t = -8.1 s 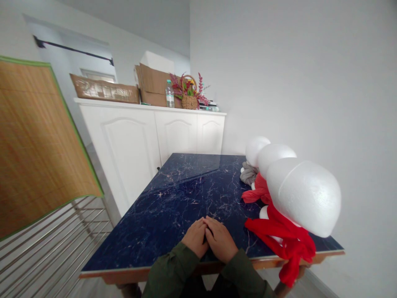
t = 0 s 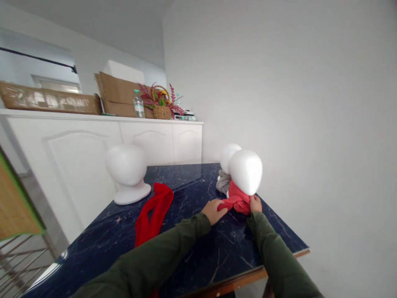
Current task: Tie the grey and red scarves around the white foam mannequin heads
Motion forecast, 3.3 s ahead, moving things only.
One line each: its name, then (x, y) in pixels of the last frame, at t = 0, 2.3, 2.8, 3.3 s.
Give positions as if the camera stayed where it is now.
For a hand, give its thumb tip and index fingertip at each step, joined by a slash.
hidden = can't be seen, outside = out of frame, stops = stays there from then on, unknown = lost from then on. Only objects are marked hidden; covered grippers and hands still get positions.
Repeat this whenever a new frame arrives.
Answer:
white foam mannequin head: (246, 175) (208, 195) stops
coral red scarf: (238, 200) (213, 143) (156, 206) (170, 214)
left hand: (227, 210)/(226, 205) (165, 137)/(167, 130) (154, 154)/(153, 155) unknown
right hand: (250, 195)/(247, 197) (247, 145)/(247, 135) (156, 287)/(154, 257) (217, 215)/(218, 205)

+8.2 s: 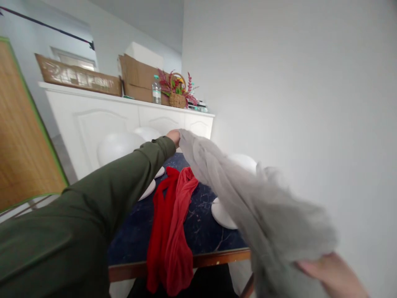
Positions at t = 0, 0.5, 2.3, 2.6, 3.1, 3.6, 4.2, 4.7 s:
grey scarf: (222, 215) (190, 213) (195, 210) stops

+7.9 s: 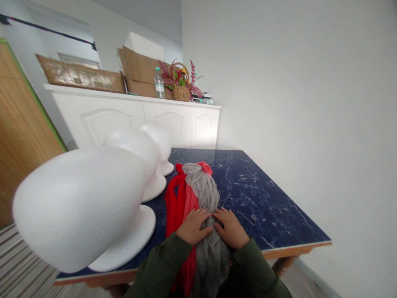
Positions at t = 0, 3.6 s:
white foam mannequin head: (84, 207) (108, 215)
right hand: (216, 225)/(212, 215) (218, 236)/(224, 208)

